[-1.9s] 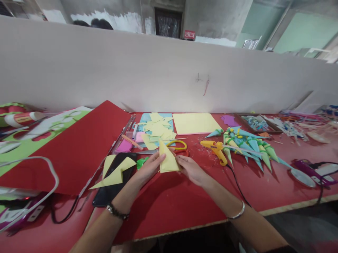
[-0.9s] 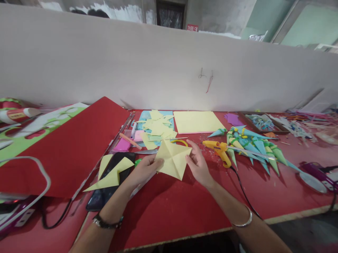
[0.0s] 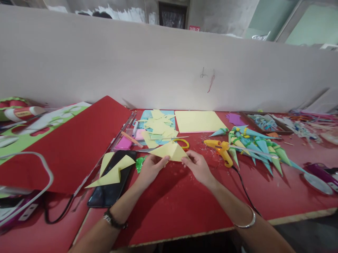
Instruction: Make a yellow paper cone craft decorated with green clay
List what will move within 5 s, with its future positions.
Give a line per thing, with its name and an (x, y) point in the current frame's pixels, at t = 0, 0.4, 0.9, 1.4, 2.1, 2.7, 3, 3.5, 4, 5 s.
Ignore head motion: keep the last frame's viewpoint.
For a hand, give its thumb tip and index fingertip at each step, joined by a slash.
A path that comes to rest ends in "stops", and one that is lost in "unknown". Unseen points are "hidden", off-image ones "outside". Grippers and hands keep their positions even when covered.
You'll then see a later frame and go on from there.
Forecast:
folded yellow paper: (171, 152) (176, 151) (178, 155) (177, 155) (174, 165) (171, 164) (170, 167) (169, 168) (168, 172) (171, 166)
left hand: (170, 157)/(166, 163) (174, 157)/(173, 162) (175, 162)/(174, 167) (175, 165)/(174, 168) (178, 168)/(178, 168) (176, 165)/(173, 174) (178, 167)/(174, 177) (178, 164)/(173, 176) (177, 171)/(178, 184) (176, 162)/(168, 172)
right hand: (182, 158)/(184, 163) (178, 160)/(178, 159) (176, 163)/(172, 160) (177, 164)/(177, 165) (177, 172)/(173, 172) (177, 168)/(174, 168) (178, 164)/(177, 160) (177, 167)/(170, 162) (176, 170)/(167, 165) (177, 166)/(172, 160)

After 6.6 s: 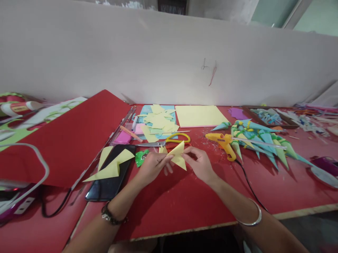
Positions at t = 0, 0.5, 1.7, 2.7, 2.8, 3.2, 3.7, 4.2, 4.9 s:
left hand: (173, 155)/(171, 170) (174, 158)/(174, 149) (173, 153)/(173, 148) (175, 157)/(168, 168) (174, 154)/(169, 165) (174, 156)/(174, 165) (173, 163)/(174, 171) (179, 161)/(181, 172) (181, 167)/(180, 181)
right hand: (181, 155)/(182, 158) (183, 157)/(182, 155) (182, 153)/(184, 150) (179, 157)/(179, 160) (182, 155)/(177, 147) (178, 161)/(171, 156) (178, 157)/(182, 162) (179, 156)/(184, 158) (176, 159)/(179, 164)

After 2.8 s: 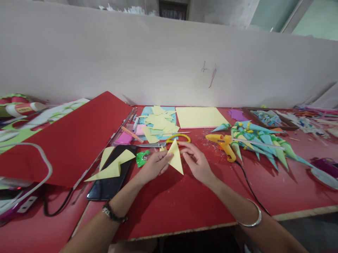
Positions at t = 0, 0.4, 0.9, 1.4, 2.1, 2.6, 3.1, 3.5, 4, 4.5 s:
folded yellow paper: (176, 157) (177, 157) (178, 154) (178, 153) (181, 160) (184, 164) (179, 152) (178, 151) (178, 151) (181, 152)
folded yellow paper: (163, 148) (163, 148) (163, 148) (163, 148) (163, 148) (163, 148) (163, 148) (163, 148) (163, 148) (163, 157)
left hand: (174, 154)/(170, 165) (175, 156)/(175, 165) (173, 164)/(175, 171) (179, 161)/(181, 173) (181, 167)/(180, 181) (182, 168)/(180, 183) (178, 159)/(173, 173) (177, 158)/(167, 176) (179, 162)/(179, 177) (164, 147)/(162, 149)
right hand: (182, 155)/(177, 147) (178, 161)/(172, 157) (179, 157)/(182, 162) (179, 157)/(185, 158) (176, 159)/(180, 164) (184, 149)/(184, 165) (179, 156)/(180, 168) (180, 155)/(182, 164) (183, 152)/(183, 163) (183, 156)/(189, 164)

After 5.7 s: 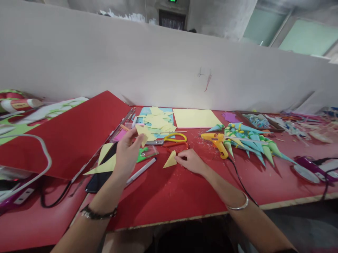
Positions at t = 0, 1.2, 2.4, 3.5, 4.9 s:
folded yellow paper: hidden (163, 158) (163, 140) (174, 151) (174, 153)
thin wooden stick: (177, 133) hidden (189, 149) (195, 151) (191, 154)
right hand: (176, 157)/(185, 164) (163, 117)/(162, 119) (182, 148)/(180, 153) (177, 157)/(179, 160) (178, 155)/(179, 159)

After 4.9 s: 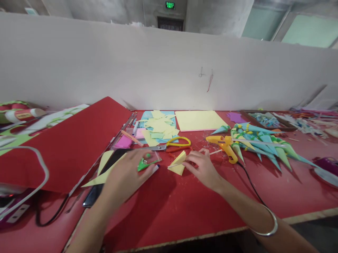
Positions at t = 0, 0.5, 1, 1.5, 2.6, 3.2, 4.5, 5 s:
long yellow paper cone piece: (98, 180) (122, 172) (141, 152) (150, 156) stops
left hand: (153, 163)/(151, 154) (126, 173)/(130, 165) (147, 152)/(146, 158) (115, 171)/(114, 150) (113, 168)/(118, 151) (100, 190)/(99, 169) stops

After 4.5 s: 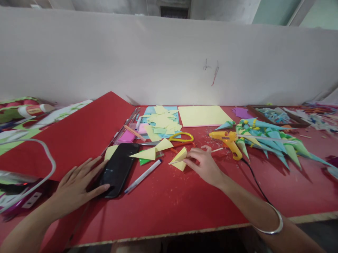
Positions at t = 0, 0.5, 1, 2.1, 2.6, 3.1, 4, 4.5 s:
left hand: (104, 182)/(103, 163) (105, 183)/(104, 162) (123, 164)/(126, 151) (178, 156)/(174, 162) (177, 155)/(175, 162) (176, 156)/(172, 161) (177, 160)/(172, 161) (178, 162)/(170, 166)

